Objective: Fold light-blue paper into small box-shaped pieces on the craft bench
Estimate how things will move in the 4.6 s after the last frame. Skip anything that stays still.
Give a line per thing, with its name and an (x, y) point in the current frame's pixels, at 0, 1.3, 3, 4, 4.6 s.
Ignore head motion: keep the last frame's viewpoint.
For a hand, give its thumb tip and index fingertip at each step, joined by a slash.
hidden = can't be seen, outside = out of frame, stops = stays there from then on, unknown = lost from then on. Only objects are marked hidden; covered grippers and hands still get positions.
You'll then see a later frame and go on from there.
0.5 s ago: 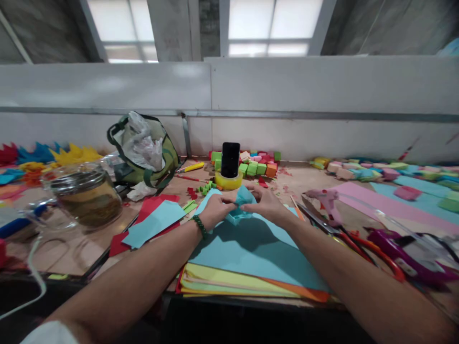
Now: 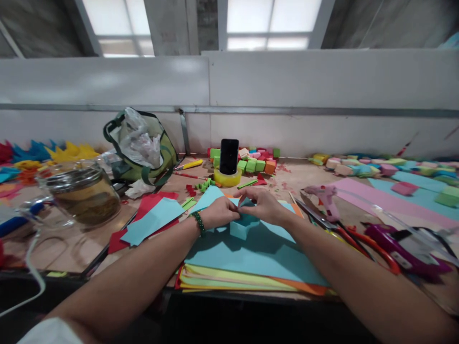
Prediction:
small light-blue paper box: (244, 220) (237, 199) (233, 201) (238, 209) (236, 204)
left hand: (239, 217)/(235, 222) (231, 202)/(233, 201) (230, 202)/(232, 202) (239, 216)/(233, 216) (238, 206)/(235, 210)
right hand: (239, 209)/(235, 199) (240, 192)/(247, 197) (238, 207)/(236, 198) (245, 212)/(246, 211) (241, 203)/(243, 204)

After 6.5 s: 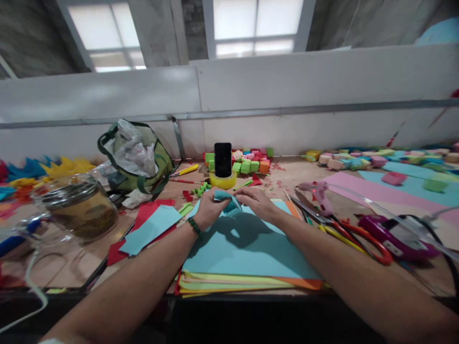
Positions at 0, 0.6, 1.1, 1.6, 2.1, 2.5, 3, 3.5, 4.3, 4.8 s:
small light-blue paper box: (229, 204) (233, 206) (236, 207) (234, 209) (235, 212) (233, 208) (235, 209) (235, 214) (233, 205) (236, 205)
left hand: (230, 199)/(230, 201) (233, 207)/(233, 210) (230, 210)/(228, 215) (228, 212)/(229, 216) (229, 211)/(226, 218) (227, 210)/(230, 214) (230, 208)/(233, 212) (229, 210)/(232, 212) (230, 186)/(242, 198) (242, 217)/(244, 195)
right hand: (236, 198)/(231, 201) (240, 205)/(237, 206) (241, 205)/(240, 208) (239, 206)/(240, 209) (238, 200)/(235, 206) (236, 206)/(238, 210) (237, 197)/(237, 205) (232, 206)/(238, 209) (235, 195)/(235, 197) (240, 200)/(238, 202)

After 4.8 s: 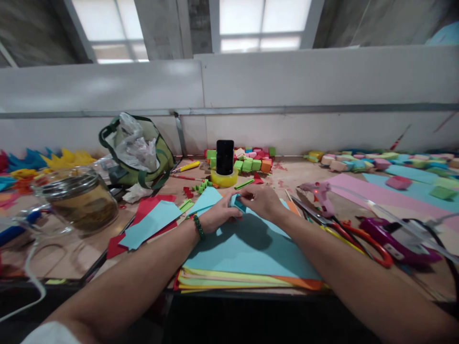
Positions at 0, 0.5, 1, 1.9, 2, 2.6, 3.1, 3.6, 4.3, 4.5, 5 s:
left hand: (244, 215)/(245, 194) (240, 220)/(248, 193) (238, 218)/(245, 194) (240, 218)/(244, 188) (239, 218)/(243, 187) (238, 215)/(240, 184) (241, 200)/(238, 183) (249, 212)/(249, 200) (243, 215)/(246, 207) (246, 216)/(246, 210) (247, 216)/(249, 197)

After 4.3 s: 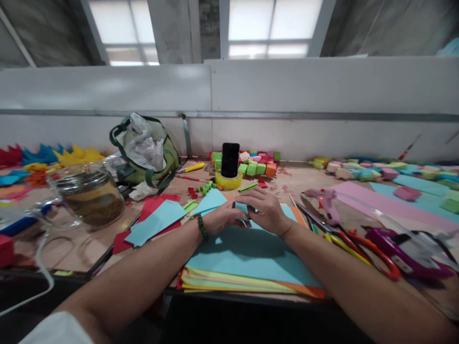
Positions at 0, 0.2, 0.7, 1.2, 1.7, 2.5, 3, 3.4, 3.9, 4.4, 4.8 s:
small light-blue paper box: (242, 209) (242, 209) (242, 206) (241, 206) (274, 197) (278, 212) (278, 212) (279, 204) (283, 204) (284, 214) (286, 224)
left hand: (248, 218)/(251, 211) (250, 220)/(251, 213) (252, 219)/(254, 200) (253, 216)/(252, 212) (231, 203)/(223, 200) (222, 207)/(221, 210) (279, 230)/(272, 190) (280, 208)/(279, 204) (277, 214)/(292, 198) (284, 224)/(293, 211) (283, 232)/(300, 205)
right hand: (248, 204)/(237, 203) (249, 204)/(238, 207) (249, 200)/(240, 202) (245, 200)/(239, 201) (277, 193)/(274, 192) (290, 268)/(282, 261) (294, 269)/(284, 261) (321, 263)/(313, 246) (295, 216)/(293, 204) (299, 219)/(291, 219) (289, 228)/(290, 240)

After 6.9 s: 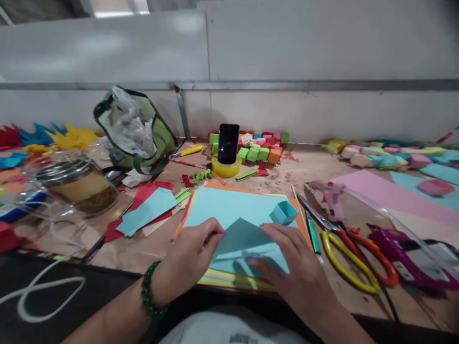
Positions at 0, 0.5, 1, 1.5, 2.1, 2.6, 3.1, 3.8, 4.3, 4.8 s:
creased light-blue paper sheet: (245, 247) (239, 239) (234, 240) (239, 238) (240, 245) (239, 238) (238, 235) (236, 236) (238, 238) (244, 236)
left hand: (220, 235)/(219, 243) (229, 236)/(217, 248) (219, 227)/(235, 244) (220, 224)/(215, 237) (194, 272)/(236, 263) (217, 239)/(206, 250) (220, 236)/(217, 223) (221, 236)/(217, 221) (222, 234)/(224, 211) (225, 230)/(217, 229)
right hand: (258, 254)/(261, 231) (264, 237)/(267, 226) (274, 244)/(273, 250) (268, 257)/(248, 251) (281, 266)/(260, 262) (265, 241)/(278, 258) (261, 239)/(267, 223) (260, 240)/(265, 222) (260, 239)/(264, 220) (273, 238)/(278, 237)

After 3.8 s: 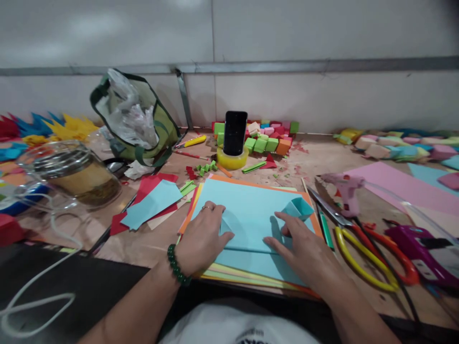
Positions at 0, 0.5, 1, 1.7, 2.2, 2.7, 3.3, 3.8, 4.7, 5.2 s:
creased light-blue paper sheet: (248, 232) (249, 234) (259, 236) (254, 234) (255, 236) (253, 240) (250, 235) (252, 236) (246, 251) (256, 257)
left hand: (230, 230)/(225, 215) (230, 229)/(232, 205) (236, 226)/(226, 224) (227, 222)/(217, 225) (224, 224)/(215, 225) (223, 223)/(212, 228) (226, 222)/(217, 229) (216, 237)/(247, 238) (213, 241)/(241, 254) (221, 248)/(243, 255)
right hand: (271, 235)/(275, 217) (270, 234)/(274, 214) (287, 234)/(291, 234) (291, 229)/(296, 240) (294, 232)/(299, 246) (295, 233)/(297, 248) (275, 230)/(284, 243) (272, 229)/(280, 241) (259, 253)/(252, 262) (293, 259)/(279, 266)

